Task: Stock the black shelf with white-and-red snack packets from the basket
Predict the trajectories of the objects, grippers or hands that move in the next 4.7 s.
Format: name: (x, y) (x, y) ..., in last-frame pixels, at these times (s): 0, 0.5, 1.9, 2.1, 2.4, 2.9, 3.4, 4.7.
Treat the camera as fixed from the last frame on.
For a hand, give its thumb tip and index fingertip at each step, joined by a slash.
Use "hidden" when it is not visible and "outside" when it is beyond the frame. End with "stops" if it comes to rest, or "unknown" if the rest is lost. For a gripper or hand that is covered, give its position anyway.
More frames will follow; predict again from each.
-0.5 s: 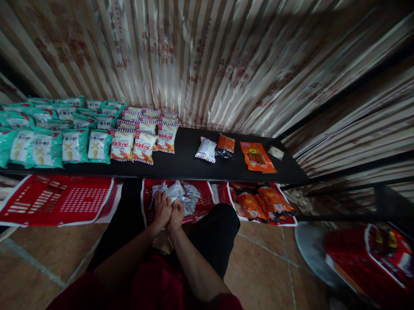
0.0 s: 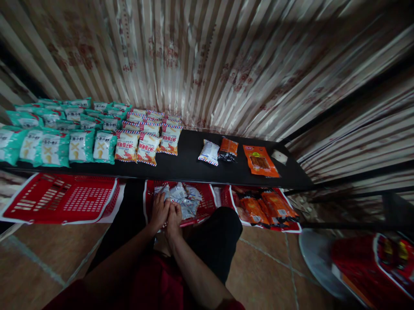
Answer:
right hand: (171, 204)/(170, 205) (170, 201)/(166, 201) (163, 202)/(165, 195) (162, 204)/(164, 192) (163, 202)/(161, 194) (169, 195)/(168, 195) (162, 195)/(161, 193) (178, 192)/(178, 193)

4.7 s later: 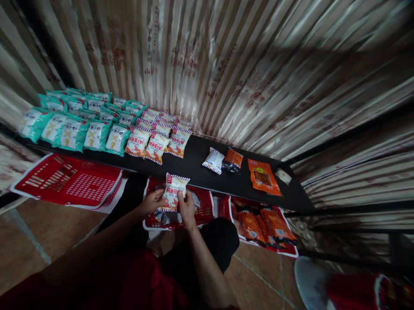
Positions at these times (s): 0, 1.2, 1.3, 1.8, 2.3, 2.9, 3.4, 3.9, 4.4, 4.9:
white-and-red snack packet: (173, 193) (181, 167) (182, 166) (183, 160) (181, 153) (179, 151) (177, 151) stops
left hand: (170, 201)/(170, 193) (171, 175)/(171, 167) (171, 175)/(172, 166) (173, 180)/(175, 167) (173, 176)/(175, 162) (172, 173)/(176, 159) (171, 173)/(174, 159) (171, 174)/(174, 161) (171, 177)/(175, 166) (172, 185)/(177, 172)
right hand: (180, 192)/(179, 194) (183, 170)/(181, 170) (183, 168)/(182, 168) (184, 162)/(184, 162) (182, 157)/(183, 156) (181, 154)/(187, 149) (180, 153)/(186, 148) (178, 154)/(186, 149) (178, 157)/(186, 152) (180, 169)/(181, 162)

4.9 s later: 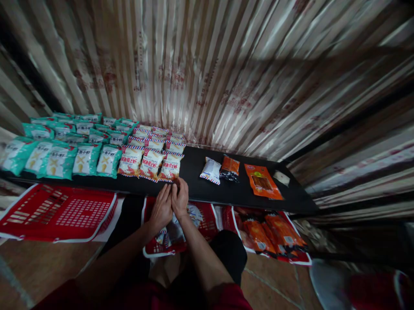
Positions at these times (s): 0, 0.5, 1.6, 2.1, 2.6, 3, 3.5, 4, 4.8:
left hand: (170, 203)/(173, 189) (168, 228)/(172, 213) (161, 232)/(163, 219) (162, 233)/(166, 216) (162, 232)/(168, 215) (162, 228)/(167, 215) (161, 226)/(165, 213) (162, 225)/(166, 213) (162, 230)/(167, 217)
right hand: (176, 186)/(176, 178) (173, 216)/(170, 207) (163, 221)/(164, 218) (169, 219)/(171, 217) (170, 219)/(176, 214) stops

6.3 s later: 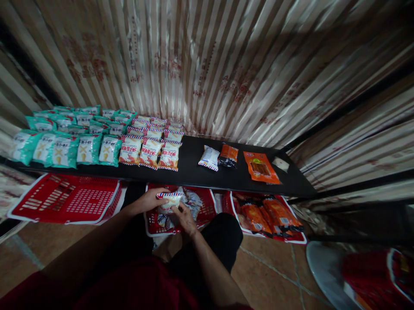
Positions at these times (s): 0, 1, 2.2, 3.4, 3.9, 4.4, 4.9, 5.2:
white-and-red snack packet: (169, 201) (173, 198) (182, 184) (194, 154) (200, 151) (198, 141) (195, 135) (193, 134)
left hand: (167, 201)/(170, 192) (173, 197)/(172, 191) (178, 188)/(178, 181) (190, 159)/(190, 155) (194, 154)/(194, 152) (194, 149)/(192, 141) (193, 143)/(189, 140) (193, 141)/(190, 139)
right hand: (172, 207)/(169, 203) (176, 202)/(173, 200) (185, 187)/(182, 185) (198, 156)/(197, 154) (203, 152)/(202, 150) (200, 144)/(200, 143) (196, 139)/(196, 137) (194, 138)/(194, 137)

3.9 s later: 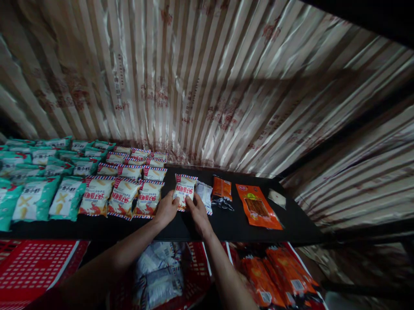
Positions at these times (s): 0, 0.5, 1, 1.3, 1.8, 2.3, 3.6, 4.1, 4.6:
white-and-red snack packet: (184, 192) (183, 178) (179, 169) (178, 167) (176, 166) (175, 164) (173, 168) stops
white packet with striped edges: (203, 196) (203, 196) (203, 196) (203, 196) (203, 196) (203, 196) (200, 192) (190, 209) (180, 225)
left hand: (177, 197)/(177, 192) (178, 188)/(175, 178) (177, 180)/(173, 174) (176, 177)/(174, 173) (177, 176)/(175, 171) (176, 175)/(174, 171) (198, 200)/(200, 195) (183, 222)/(185, 217) (166, 244)/(171, 233)
right hand: (187, 196)/(187, 191) (184, 183)/(185, 180) (181, 174)/(181, 171) (179, 171)/(179, 170) (178, 170)/(179, 167) (177, 169)/(179, 167) (202, 192)/(201, 187) (193, 212)/(189, 203) (189, 227)/(194, 218)

